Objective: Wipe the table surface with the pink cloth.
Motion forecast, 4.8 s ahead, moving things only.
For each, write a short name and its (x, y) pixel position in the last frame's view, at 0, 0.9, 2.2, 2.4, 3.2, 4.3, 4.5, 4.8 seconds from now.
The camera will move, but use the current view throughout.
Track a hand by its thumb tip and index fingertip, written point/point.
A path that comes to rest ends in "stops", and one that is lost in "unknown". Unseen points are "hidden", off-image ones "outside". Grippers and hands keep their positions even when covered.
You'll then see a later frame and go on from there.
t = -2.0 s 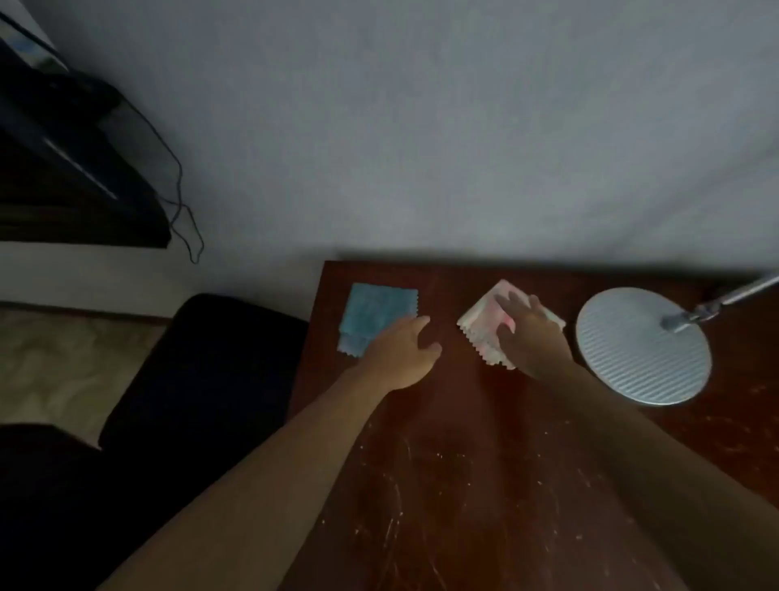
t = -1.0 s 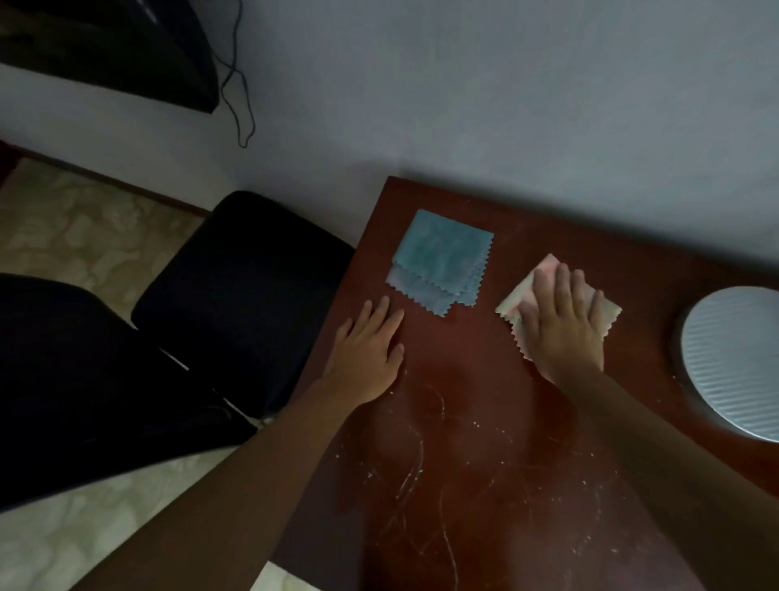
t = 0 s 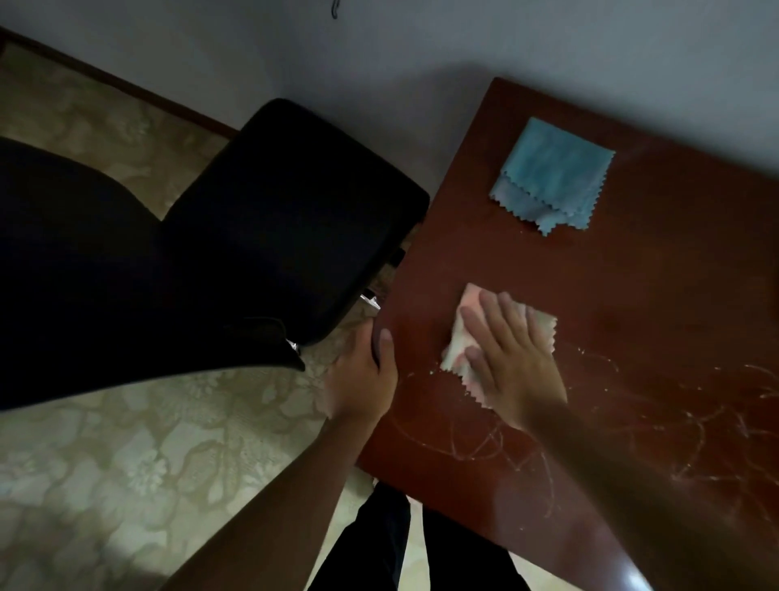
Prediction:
pink cloth: (499, 345) (445, 314) (500, 368) (462, 389) (499, 360) (450, 429) (441, 348) (471, 396)
left hand: (385, 331)/(379, 325) (359, 350)/(368, 341) (396, 376)/(375, 331) (397, 370)/(383, 333) (343, 385)/(340, 371) (330, 399)/(340, 401) stops
right hand: (473, 349)/(471, 308) (416, 316)/(422, 274) (471, 364)/(480, 323) (429, 391)/(436, 346) (472, 361)/(467, 321) (421, 436)/(414, 395) (414, 349)/(422, 306) (439, 400)/(443, 355)

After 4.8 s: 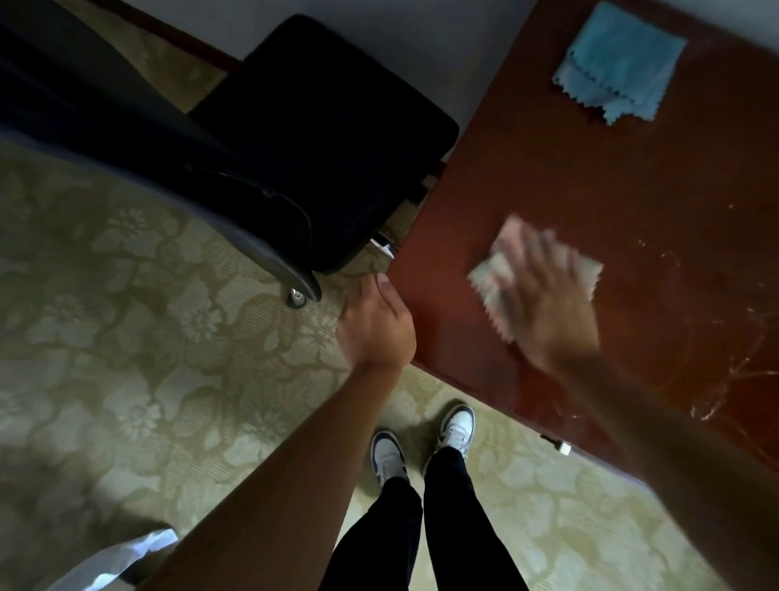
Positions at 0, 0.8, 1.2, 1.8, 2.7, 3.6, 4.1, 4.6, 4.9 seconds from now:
pink cloth: (532, 279) (512, 247) (528, 164) (529, 246) (667, 256) (684, 276) (666, 270) (666, 280) (634, 321)
left hand: (378, 274)/(382, 293) (456, 269)/(443, 226) (467, 250)/(443, 220) (488, 254)/(461, 216) (566, 261)/(557, 222) (573, 257)/(559, 219) (573, 246)/(545, 216) (575, 247)/(547, 221) (564, 261)/(545, 230)
right hand: (498, 281)/(499, 242) (480, 250)/(482, 211) (500, 162)/(497, 129) (502, 251)/(484, 217) (640, 256)/(632, 218) (656, 280)/(637, 246) (639, 280)/(613, 253) (626, 297)/(615, 256) (618, 324)/(590, 296)

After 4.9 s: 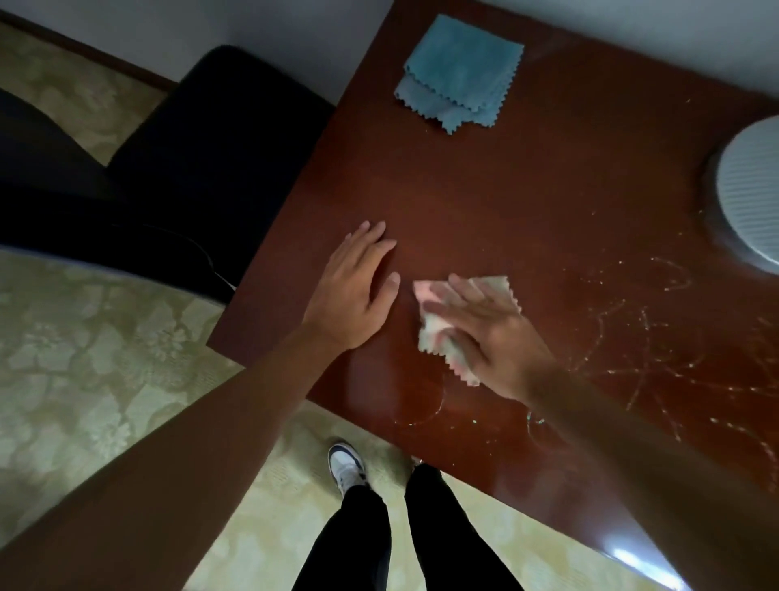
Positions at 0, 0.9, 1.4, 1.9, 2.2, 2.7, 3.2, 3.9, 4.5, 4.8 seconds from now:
pink cloth: (466, 325) (495, 279) (458, 262) (377, 241) (321, 369) (304, 346) (360, 394) (502, 336) (418, 458) (549, 415)
left hand: (394, 270)/(388, 240) (360, 291)/(367, 256) (307, 292)/(314, 258) (267, 291)/(279, 258) (267, 289)/(279, 259) (257, 281)/(267, 244) (306, 311)/(313, 274) (384, 342)/(392, 299) (399, 372)/(424, 337) (419, 379)/(436, 340)
right hand: (449, 329)/(428, 303) (469, 278)/(466, 243) (435, 250)/(440, 218) (360, 232)/(353, 200) (306, 371)/(294, 341) (274, 351)/(277, 325) (335, 400)/(331, 365) (474, 330)/(482, 293) (385, 460)/(386, 423) (525, 405)/(538, 363)

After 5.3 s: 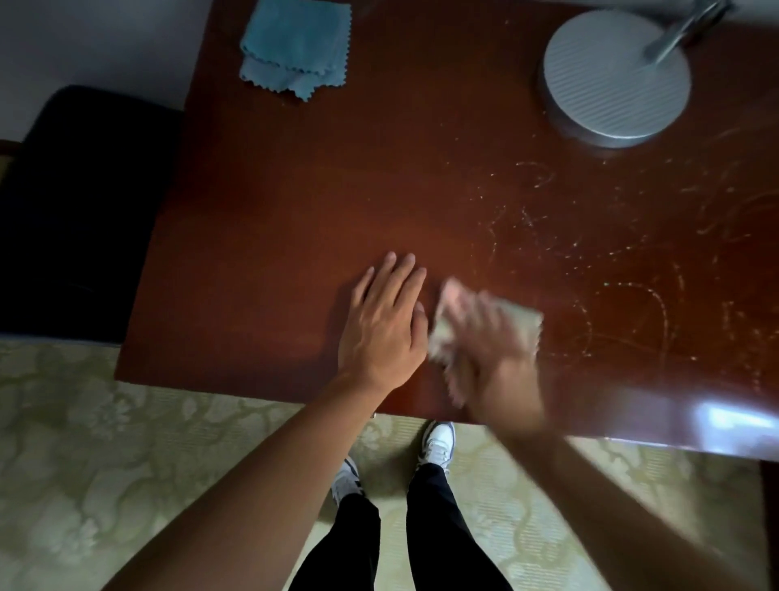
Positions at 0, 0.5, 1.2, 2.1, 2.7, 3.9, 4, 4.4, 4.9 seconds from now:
pink cloth: (484, 340) (476, 368) (479, 331) (270, 301) (244, 351) (284, 349) (304, 355) (507, 370) (530, 355)
left hand: (415, 303)/(416, 268) (416, 294)/(417, 262) (275, 321)/(259, 289) (91, 333)/(119, 310) (100, 342)/(124, 315) (210, 313)/(226, 291) (248, 318)/(263, 294) (424, 313)/(427, 275) (464, 271)/(454, 231)
right hand: (460, 337)/(453, 300) (440, 377)/(434, 349) (461, 330)/(459, 296) (267, 309)/(249, 256) (218, 351)/(227, 320) (242, 357)/(257, 320) (259, 365)/(271, 323) (475, 362)/(488, 331) (494, 355)/(500, 320)

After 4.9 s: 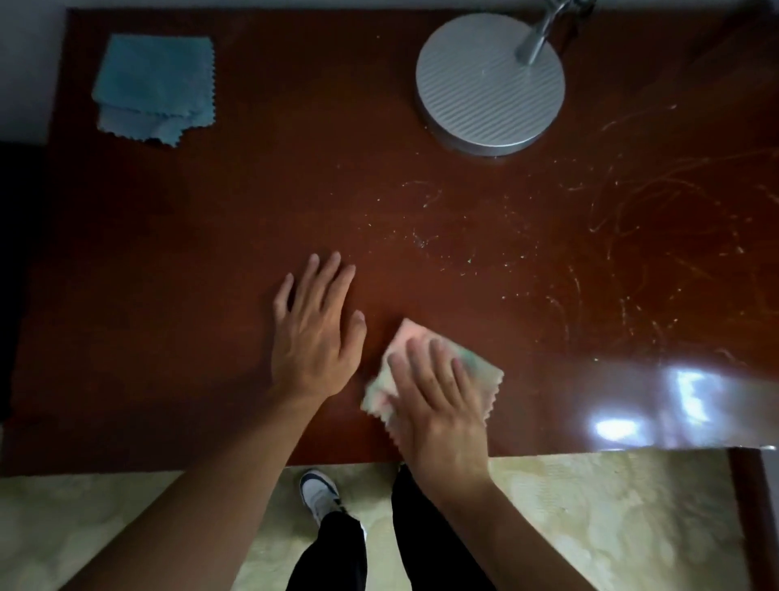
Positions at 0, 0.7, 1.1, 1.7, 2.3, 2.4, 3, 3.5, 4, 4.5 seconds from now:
pink cloth: (431, 385) (542, 264) (452, 320) (420, 321) (379, 319) (382, 338) (320, 213) (354, 39) (381, 95) (400, 286)
left hand: (355, 309)/(345, 266) (354, 304)/(335, 265) (348, 300)/(329, 264) (339, 298)/(321, 265) (304, 288)/(292, 259) (280, 275)/(266, 243) (274, 250)/(260, 229) (275, 246)/(261, 227) (275, 245)/(261, 228) (275, 252)/(265, 226)
right hand: (393, 391)/(399, 352) (512, 265)/(515, 236) (437, 324)/(420, 290) (404, 324)/(381, 297) (362, 326)/(343, 303) (365, 343)/(342, 320) (303, 215)/(292, 197) (329, 34)/(332, 16) (361, 99)/(360, 70) (370, 297)/(365, 268)

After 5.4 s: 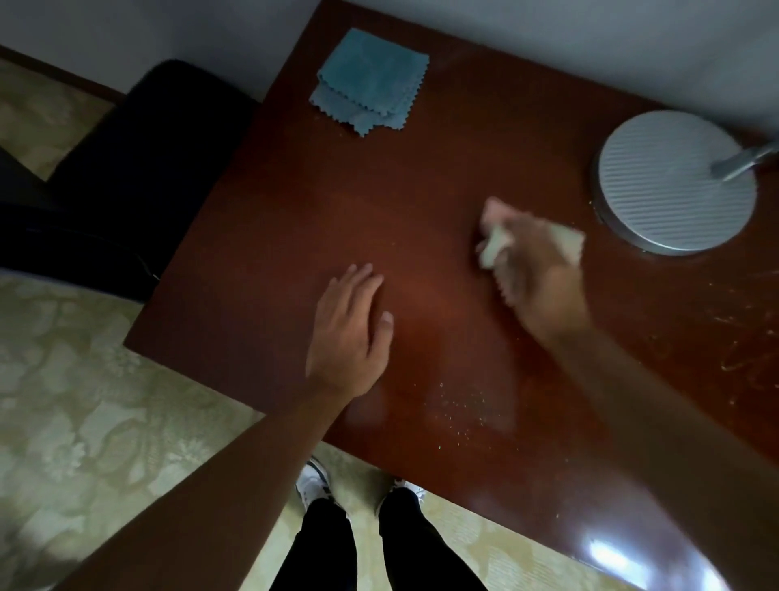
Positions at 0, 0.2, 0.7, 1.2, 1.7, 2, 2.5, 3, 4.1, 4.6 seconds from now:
pink cloth: (527, 247) (577, 204) (571, 191) (526, 286) (521, 317) (440, 463) (436, 450) (468, 315) (448, 337) (400, 317)
left hand: (386, 305)/(378, 273) (428, 298)/(416, 267) (426, 299)/(414, 274) (424, 301)/(417, 283) (396, 360)/(407, 329) (397, 385)/(413, 356) (360, 388)/(374, 356) (360, 382)/(367, 353) (313, 347)/(316, 312) (291, 329)/(292, 291)
right hand: (505, 256)/(500, 220) (581, 205)/(586, 178) (585, 195)/(587, 186) (528, 302)/(521, 271) (518, 324)/(518, 294) (436, 478)/(431, 440) (435, 469)/(428, 433) (443, 319)/(435, 291) (407, 334)/(420, 301) (360, 326)/(374, 291)

